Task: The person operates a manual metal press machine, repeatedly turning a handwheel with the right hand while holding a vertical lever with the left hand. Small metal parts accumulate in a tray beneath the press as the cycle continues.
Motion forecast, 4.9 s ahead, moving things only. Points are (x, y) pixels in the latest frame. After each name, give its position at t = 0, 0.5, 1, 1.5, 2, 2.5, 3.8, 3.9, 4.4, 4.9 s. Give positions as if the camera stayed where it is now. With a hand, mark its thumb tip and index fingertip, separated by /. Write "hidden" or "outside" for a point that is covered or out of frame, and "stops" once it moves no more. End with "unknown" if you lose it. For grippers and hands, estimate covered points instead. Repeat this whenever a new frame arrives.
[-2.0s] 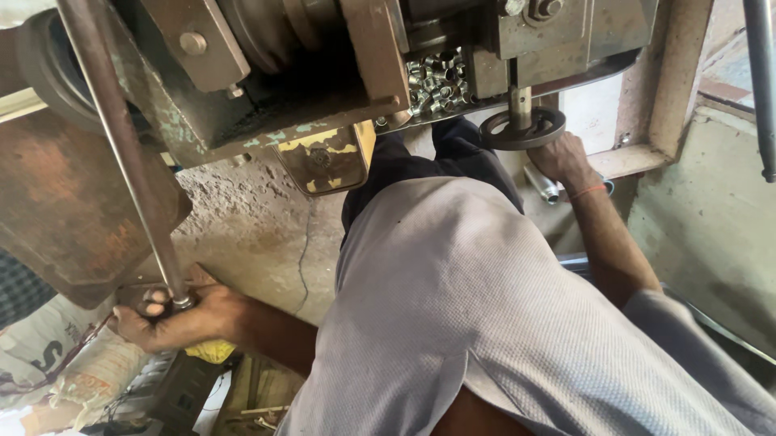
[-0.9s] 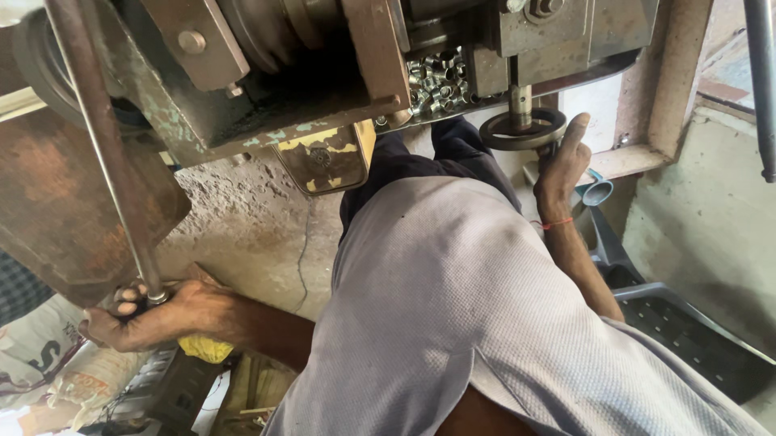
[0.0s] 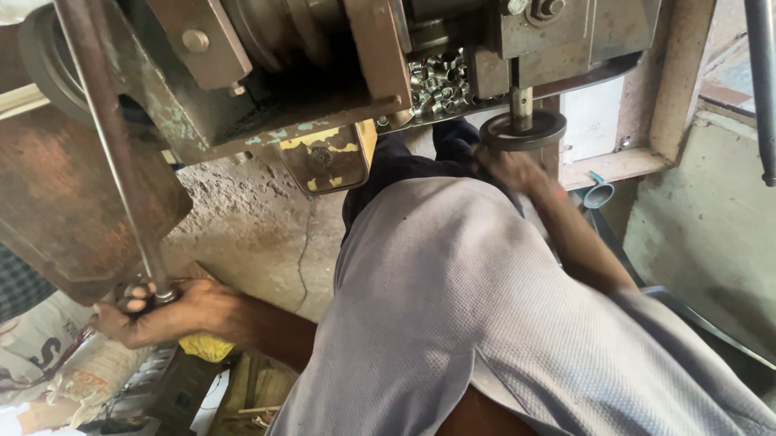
left hand: (104, 316)/(116, 309) (86, 317)/(115, 313) (88, 317)/(110, 311) (91, 319)/(110, 309) (91, 320)/(104, 312) (97, 315)/(97, 307) (93, 319)/(114, 308) (90, 319)/(116, 312) (99, 316)/(124, 318) (89, 315)/(93, 308)
right hand: (496, 161)/(498, 157) (514, 147)/(511, 133) (555, 129)/(527, 142) (590, 120)/(551, 149) (542, 138)/(529, 138) (510, 141)/(511, 135) (547, 134)/(524, 151) (498, 142)/(497, 149) (495, 163)/(497, 160) (510, 151)/(502, 150)

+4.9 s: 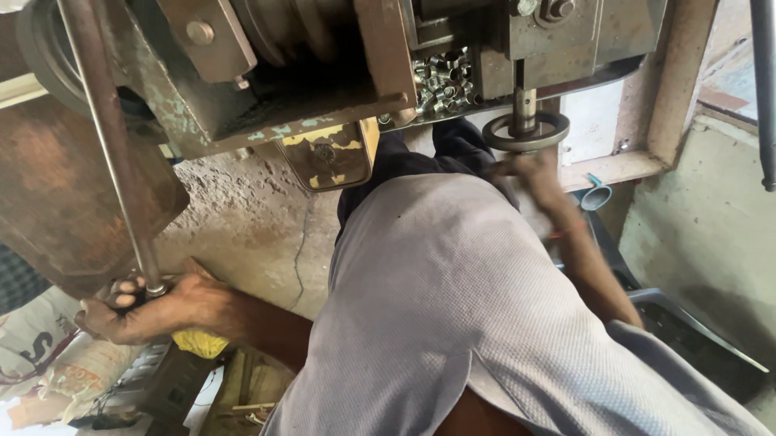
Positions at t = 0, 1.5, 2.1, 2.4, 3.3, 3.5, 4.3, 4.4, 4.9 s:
left hand: (85, 310)/(89, 303) (87, 309)/(105, 304) (86, 307)/(91, 298) (77, 309)/(102, 304) (84, 315)/(103, 303) (87, 313)/(102, 300) (83, 313)/(100, 306) (84, 312)/(94, 305) (80, 311)/(110, 312)
right hand: (513, 151)/(505, 149) (538, 135)/(526, 137) (499, 149)/(500, 147) (523, 138)/(518, 131) (573, 128)/(542, 154) (492, 147)/(492, 145) (497, 146)/(498, 148) (499, 154)/(496, 152) (528, 135)/(512, 146)

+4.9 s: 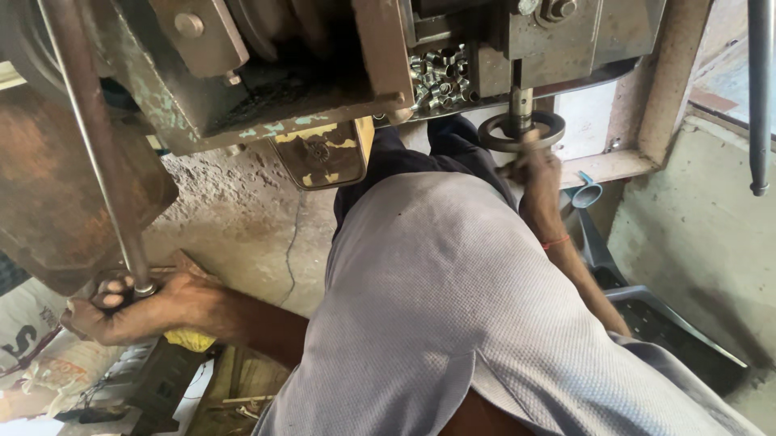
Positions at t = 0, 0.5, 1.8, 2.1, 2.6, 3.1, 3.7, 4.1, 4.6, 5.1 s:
left hand: (70, 310)/(101, 311) (71, 311)/(102, 310) (70, 306)/(93, 303) (69, 305)/(100, 306) (71, 309)/(98, 303) (75, 307)/(100, 304) (86, 304)/(101, 304) (71, 313)/(98, 305) stops
right hand: (526, 135)/(509, 146) (586, 124)/(540, 130) (522, 143)/(512, 135) (503, 141)/(499, 142) (593, 121)/(543, 140) (517, 134)/(511, 136) (503, 138)/(499, 134) (511, 136)/(506, 136) (583, 121)/(538, 128) (486, 139)/(489, 137)

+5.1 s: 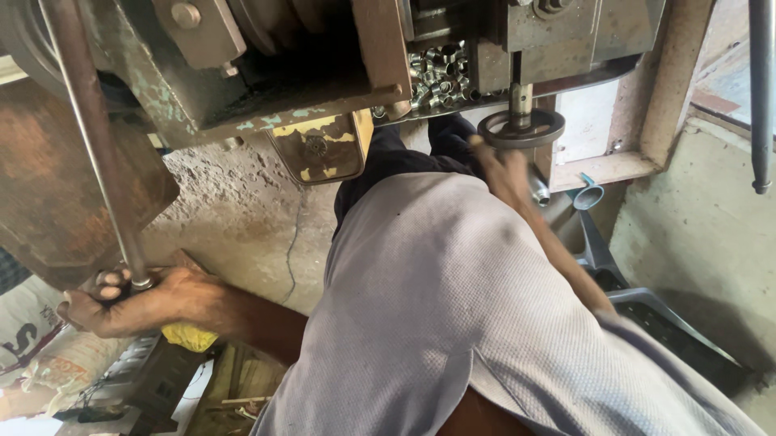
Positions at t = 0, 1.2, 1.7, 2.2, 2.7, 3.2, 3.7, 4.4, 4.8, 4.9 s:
long steel lever with grip: (96, 137) (108, 96) (114, 97) (111, 97) (110, 99) (111, 97) (131, 104) (122, 103) (142, 99) (140, 101)
left hand: (69, 305)/(86, 296) (72, 306)/(71, 296) (72, 310)/(82, 289) (74, 299)/(82, 284) (87, 299)/(97, 297) (67, 300)/(75, 297) (81, 297)/(79, 292) (76, 295)/(91, 291) (87, 285)/(83, 281) (96, 289)/(90, 284)
right hand: (486, 137)/(489, 135) (513, 135)/(506, 125) (594, 114)/(543, 129) (488, 136)/(490, 140) (502, 140)/(498, 135) (528, 140)/(519, 137) (582, 123)/(545, 130) (488, 126)/(491, 127) (512, 152)/(504, 146) (511, 138)/(495, 127)

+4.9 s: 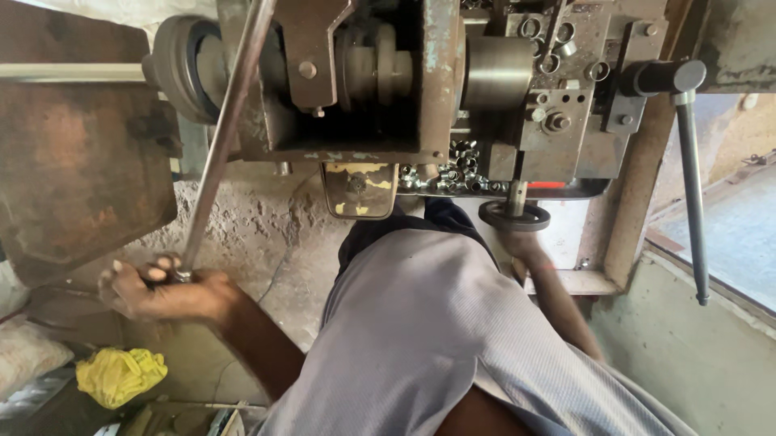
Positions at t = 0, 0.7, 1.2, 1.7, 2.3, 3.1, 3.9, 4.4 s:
long steel lever with grip: (226, 127) (215, 131) (209, 132) (208, 129) (223, 136) (208, 129) stops
left hand: (120, 273)/(112, 269) (94, 278)/(102, 271) (91, 282)/(112, 276) (93, 277)/(82, 269) (109, 281)/(105, 271) (92, 277)/(86, 271) (96, 285)/(93, 261) (115, 272)/(104, 267)
right hand: (500, 228)/(487, 217) (492, 223)/(492, 219) (567, 211)/(528, 215) (484, 217)/(485, 221) (504, 217)/(488, 206) (539, 212)/(518, 222) (482, 217)/(482, 212) (488, 215)/(487, 215)

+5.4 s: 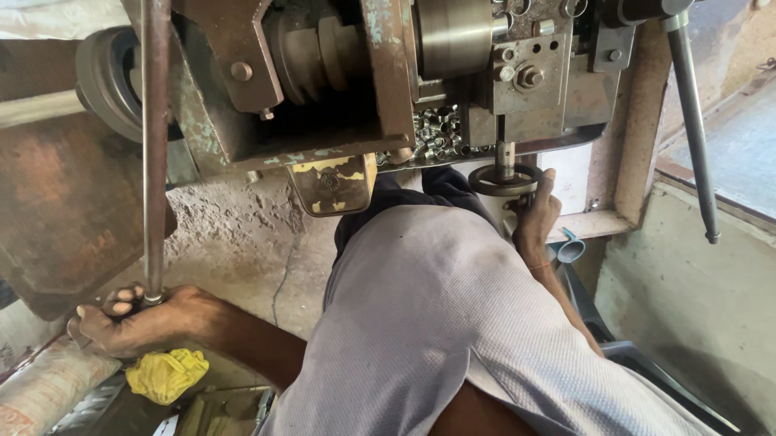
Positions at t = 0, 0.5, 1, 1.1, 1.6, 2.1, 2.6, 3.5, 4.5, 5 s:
right hand: (552, 174)/(519, 176) (518, 180)/(503, 196) (498, 205)/(488, 205) (491, 199)/(485, 194) (504, 196)/(498, 181) (541, 178)/(515, 191) (543, 176)/(515, 200) (485, 178)/(482, 177) (558, 167)/(520, 181) (473, 185)/(473, 186)

